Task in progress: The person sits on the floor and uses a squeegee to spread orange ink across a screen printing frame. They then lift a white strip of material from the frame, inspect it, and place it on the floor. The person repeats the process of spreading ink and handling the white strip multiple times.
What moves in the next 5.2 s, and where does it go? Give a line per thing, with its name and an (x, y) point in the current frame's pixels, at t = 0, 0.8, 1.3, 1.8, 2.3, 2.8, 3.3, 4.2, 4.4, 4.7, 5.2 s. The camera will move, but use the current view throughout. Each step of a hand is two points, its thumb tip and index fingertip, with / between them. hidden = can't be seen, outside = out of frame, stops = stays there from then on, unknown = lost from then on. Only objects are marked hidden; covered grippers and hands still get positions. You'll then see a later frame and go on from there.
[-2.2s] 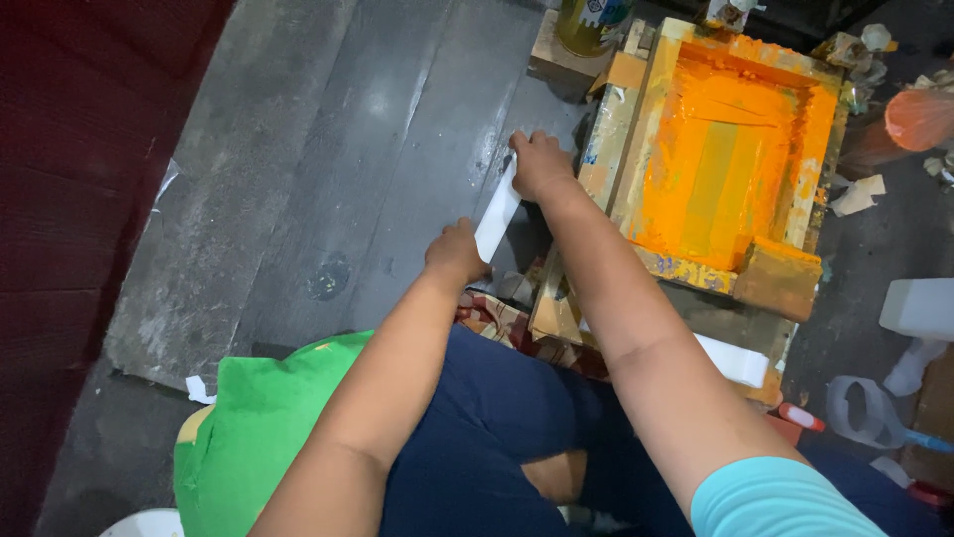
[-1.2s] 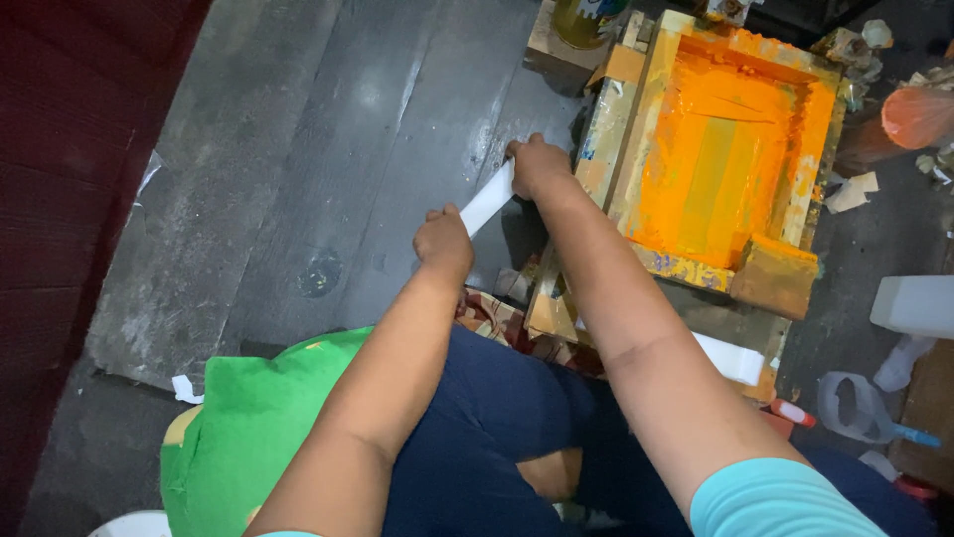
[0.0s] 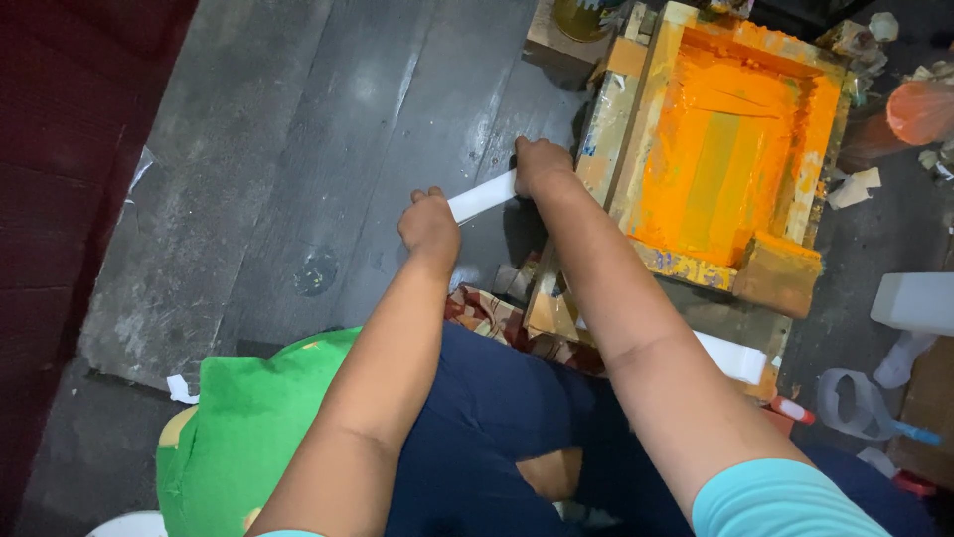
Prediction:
translucent white strip: hidden hidden hidden hidden hidden hidden hidden (715, 308) (760, 275) (726, 262) (705, 268)
left hand: (438, 224)/(432, 209) (472, 236)/(431, 168) (493, 207)/(430, 140) (606, 345)/(611, 250) (606, 350)/(636, 297) (605, 330)/(609, 292) (603, 325)/(614, 289) (652, 288)/(647, 237) (671, 255)/(660, 207) (635, 238)/(624, 207) (651, 254)/(650, 215)
right hand: (529, 175)/(523, 148) (512, 175)/(511, 128) (540, 173)/(543, 112) (659, 320)/(723, 264) (671, 364)/(678, 309) (700, 364)/(691, 316) (706, 362)/(703, 324) (762, 364)/(781, 316) (834, 321)/(860, 289) (822, 299)/(825, 288) (784, 300)/(779, 289)

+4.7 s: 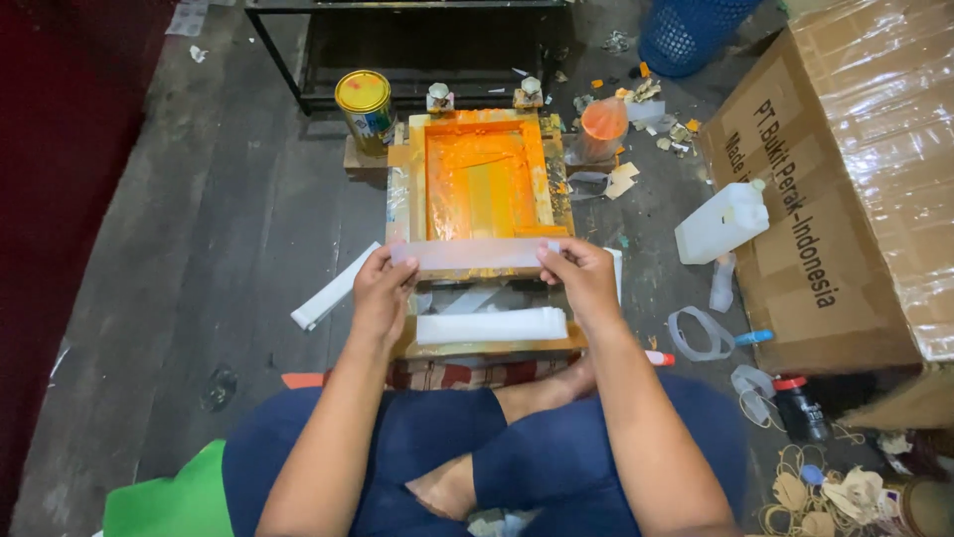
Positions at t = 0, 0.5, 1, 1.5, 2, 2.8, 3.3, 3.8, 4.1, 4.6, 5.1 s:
translucent white strip: (477, 254) (465, 263) (457, 266) (448, 287) (445, 284) (475, 268) (493, 260) (497, 255) (503, 262) (551, 305) (534, 291)
left hand: (414, 261)/(403, 245) (422, 267)/(424, 243) (438, 274)/(446, 246) (472, 285)/(486, 268) (464, 275)/(485, 264) (440, 267)/(463, 255) (431, 263)/(445, 258) (429, 266)/(431, 262) (435, 271)/(437, 270) (483, 299)/(477, 301) (463, 289)/(460, 288)
right hand: (541, 252)/(542, 245) (519, 262)/(518, 258) (516, 269)/(516, 262) (485, 293)/(490, 286) (494, 287)/(503, 280) (539, 262)/(547, 257) (559, 252)/(565, 248) (566, 243)/(572, 239) (534, 255)/(533, 241) (474, 290)/(470, 284) (496, 283)/(491, 278)

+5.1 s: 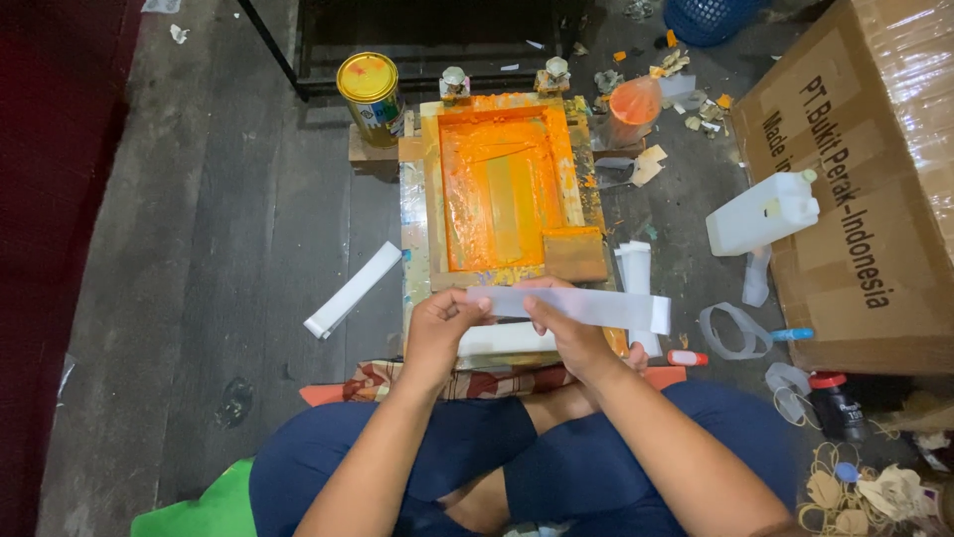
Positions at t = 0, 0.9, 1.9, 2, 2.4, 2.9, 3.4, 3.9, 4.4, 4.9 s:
translucent white strip: (568, 304) (494, 274) (497, 268) (499, 271) (503, 269) (527, 282) (535, 275) (576, 303) (581, 307) (566, 309)
left hand: (490, 304)/(487, 303) (416, 278)/(416, 266) (412, 284)/(421, 271) (410, 281)/(420, 271) (435, 279)/(424, 270) (454, 283)/(447, 267) (460, 292)/(453, 267) (508, 326)/(509, 289) (515, 330)/(513, 301) (493, 303)/(479, 293)
right hand: (527, 297)/(518, 289) (560, 272)/(560, 264) (586, 264)/(578, 262) (578, 266)/(579, 265) (572, 267)/(599, 246) (567, 280)/(555, 247) (588, 280)/(559, 247) (534, 306)/(523, 281) (525, 308)/(515, 290) (527, 304)/(518, 286)

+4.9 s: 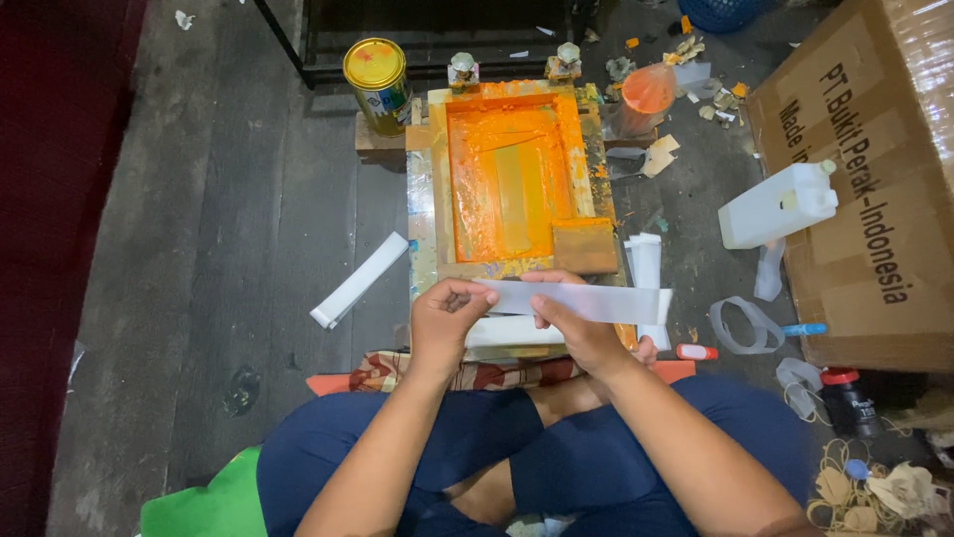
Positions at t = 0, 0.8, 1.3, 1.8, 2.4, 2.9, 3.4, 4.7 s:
translucent white strip: (574, 301) (510, 288) (474, 283) (475, 279) (457, 296) (461, 310) (462, 297) (494, 270)
left hand: (501, 295)/(486, 284) (440, 276)/(413, 264) (404, 273)/(390, 263) (405, 270)/(391, 255) (498, 308)/(500, 259) (508, 301)/(527, 295) (488, 291)/(504, 278) (431, 261)/(441, 256)
right hand: (534, 296)/(526, 277) (544, 288)/(537, 268) (549, 281)/(538, 266) (550, 277)/(545, 265) (535, 293)/(532, 280) (522, 310)/(528, 300) (536, 295)/(543, 291) (566, 273)/(571, 268)

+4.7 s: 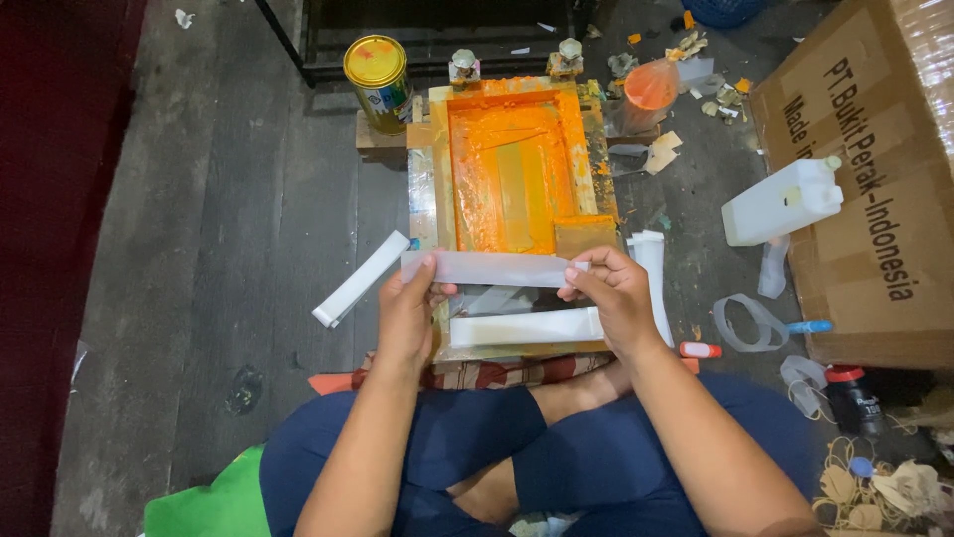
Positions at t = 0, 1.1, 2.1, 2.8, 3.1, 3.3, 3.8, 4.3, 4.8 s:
translucent white strip: (495, 268) (500, 271) (477, 283) (481, 291) (490, 283) (500, 276) (504, 269) (506, 287) (490, 319)
left hand: (431, 260)/(442, 255) (467, 284)/(461, 273) (451, 266)/(438, 250) (462, 268)/(452, 251) (475, 281)/(470, 261) (494, 294)/(487, 272) (496, 307)/(495, 284) (493, 319)/(495, 291) (472, 344)/(482, 320)
right hand: (567, 271)/(572, 266) (565, 276)/(564, 273) (520, 338)/(516, 341) (502, 354)/(510, 362) (510, 346)/(517, 356) (515, 339)/(521, 348) (525, 313)/(524, 318) (567, 277)/(570, 228) (566, 262)/(568, 247)

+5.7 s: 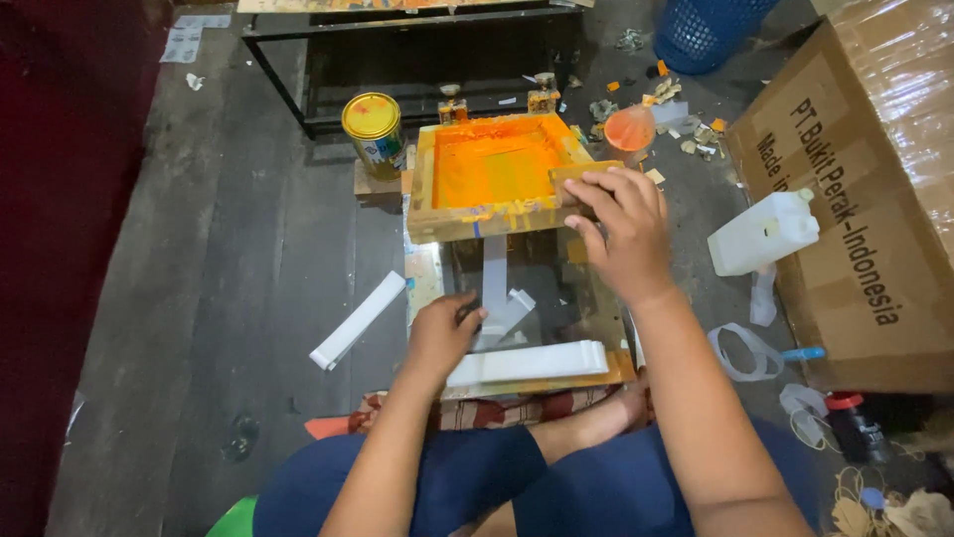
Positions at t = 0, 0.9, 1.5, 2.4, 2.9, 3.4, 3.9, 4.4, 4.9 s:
orange-inked screen printing frame: (496, 172) (490, 163) (495, 172) (502, 203) (501, 214) stops
wooden squeegee: (581, 182) (576, 159) (577, 180) (570, 254) (560, 272) (563, 282) (584, 308) (526, 209) (497, 221)
left hand: (481, 312)/(475, 294) (521, 355)/(511, 326) (480, 308)/(461, 275) (458, 305)/(431, 274) (468, 315)/(443, 280) (450, 310)/(442, 277) (455, 336)/(447, 303) (455, 288)/(448, 261) (455, 284)/(448, 253)
right hand: (566, 216)/(569, 185) (563, 203)/(564, 174) (564, 224)/(570, 192) (559, 298)/(553, 241) (553, 317)/(537, 252) (548, 315)/(533, 247) (551, 301)/(547, 280) (531, 212)/(544, 218) (515, 240)/(494, 215)

